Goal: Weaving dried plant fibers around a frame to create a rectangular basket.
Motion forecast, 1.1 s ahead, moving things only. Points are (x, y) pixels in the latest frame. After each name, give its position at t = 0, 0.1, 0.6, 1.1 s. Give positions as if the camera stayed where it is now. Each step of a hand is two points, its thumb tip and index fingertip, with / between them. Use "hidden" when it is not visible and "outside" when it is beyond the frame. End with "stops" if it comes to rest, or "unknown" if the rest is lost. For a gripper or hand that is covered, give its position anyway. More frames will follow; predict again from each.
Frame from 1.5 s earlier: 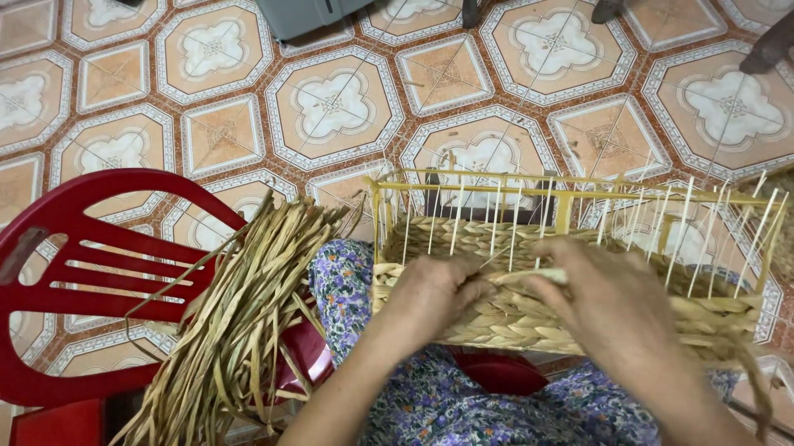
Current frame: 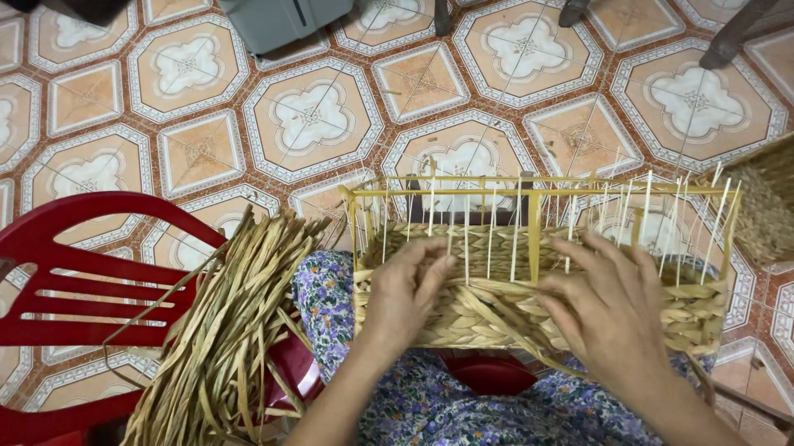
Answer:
dried fiber weaving strands: (511, 322) (513, 322) (527, 299) (551, 296)
left hand: (453, 263)/(454, 257) (450, 267)/(446, 249) (479, 281)/(481, 280) (480, 277)/(478, 280)
right hand: (538, 307)/(546, 287) (533, 331)/(549, 298) (578, 316)/(541, 292) (509, 271)/(503, 262)

